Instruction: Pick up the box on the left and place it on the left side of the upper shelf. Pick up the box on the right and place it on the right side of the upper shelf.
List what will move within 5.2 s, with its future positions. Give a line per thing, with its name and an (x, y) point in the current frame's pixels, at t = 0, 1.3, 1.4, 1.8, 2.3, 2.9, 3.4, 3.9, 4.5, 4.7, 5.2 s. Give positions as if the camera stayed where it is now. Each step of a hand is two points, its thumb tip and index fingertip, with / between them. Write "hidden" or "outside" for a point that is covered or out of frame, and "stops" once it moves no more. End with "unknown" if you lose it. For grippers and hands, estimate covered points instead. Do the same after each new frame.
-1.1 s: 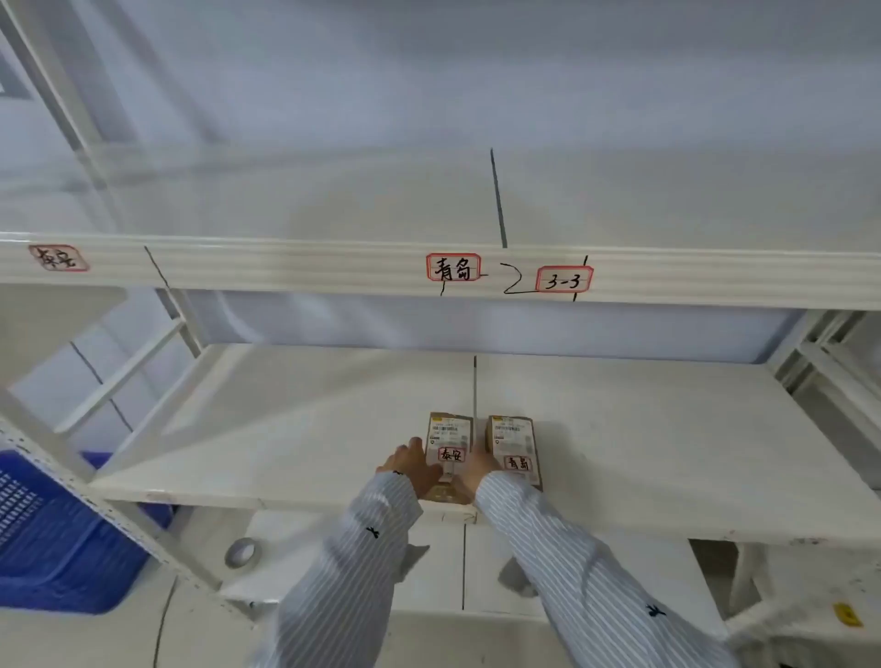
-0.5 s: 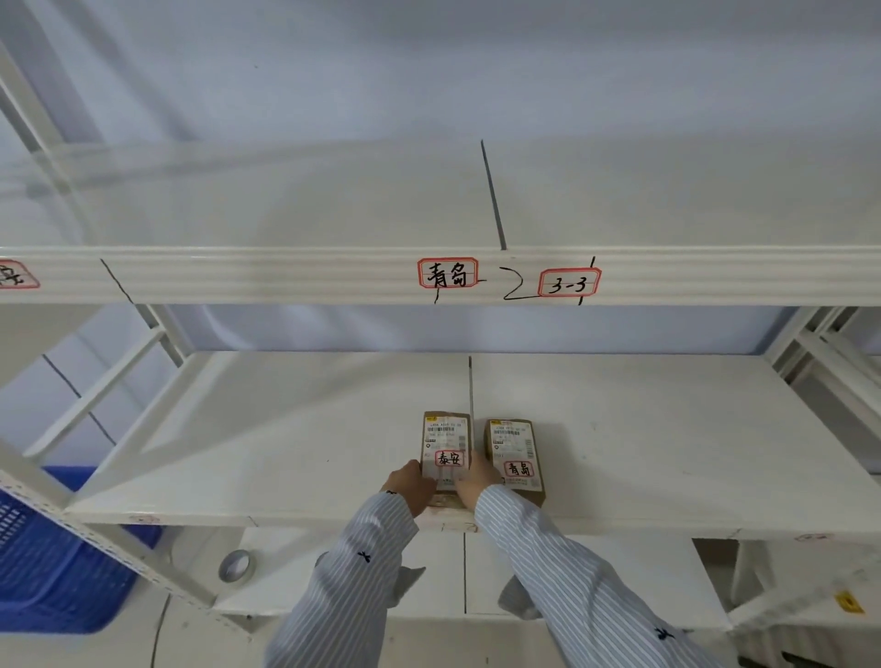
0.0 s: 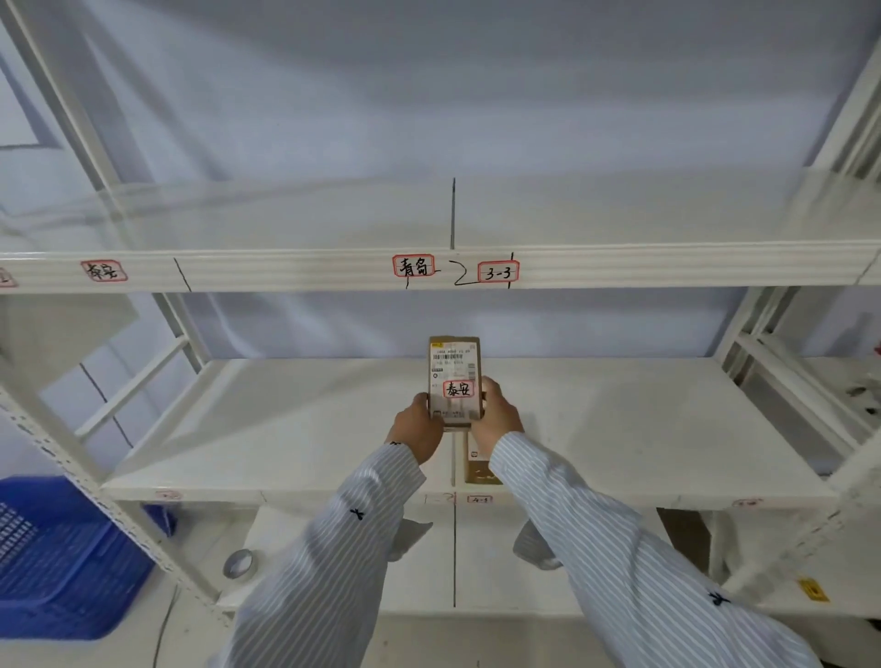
small cardboard box labeled 泰安: (454, 380) (407, 220) (352, 173) (169, 110) (156, 197) (149, 206) stops
small cardboard box labeled 青岛: (480, 461) (480, 461) (480, 461) (480, 461) (480, 461) (480, 461) (480, 461) (480, 461) (480, 461) (480, 461) (485, 444)
left hand: (433, 414)/(433, 400) (371, 300)/(365, 248) (292, 236)/(285, 188) (73, 127)/(99, 135) (61, 182)/(73, 196) (50, 151)/(52, 153) (237, 177)/(212, 125) (472, 325)/(456, 267) (491, 439)/(475, 400) (481, 434)/(468, 404) (471, 447)/(469, 450)
right hand: (478, 413)/(477, 379) (451, 312)/(454, 220) (375, 257)/(371, 163) (144, 134)/(125, 81) (107, 193)/(109, 175) (122, 176)/(134, 177) (275, 200)/(292, 115) (504, 326)/(526, 249) (515, 451)/(530, 408) (502, 445)/(515, 413) (500, 445)/(499, 441)

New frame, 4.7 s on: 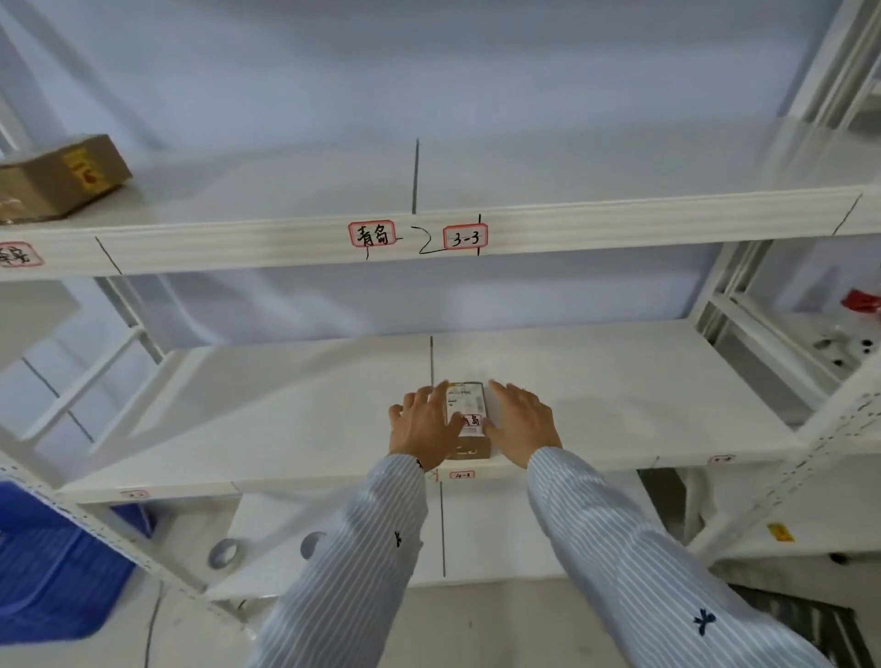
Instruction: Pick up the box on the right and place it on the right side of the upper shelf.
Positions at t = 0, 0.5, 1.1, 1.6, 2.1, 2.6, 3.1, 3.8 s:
small cardboard box labeled 青岛: (468, 419) (465, 417) (466, 391) (469, 347) (481, 361) (427, 161) (359, 80) (367, 161)
left hand: (459, 410)/(444, 380) (450, 423)/(449, 426) (448, 407)/(451, 402) (447, 384)/(452, 361) (453, 404)/(455, 370) (381, 226)/(383, 188) (320, 59)/(330, 91) (322, 124)/(336, 158)
right hand: (481, 420)/(493, 386) (480, 419)/(480, 414) (486, 399)/(479, 389) (498, 372)/(496, 340) (511, 397)/(514, 353) (474, 222)/(478, 155) (391, 72)/(385, 78) (391, 130)/(393, 148)

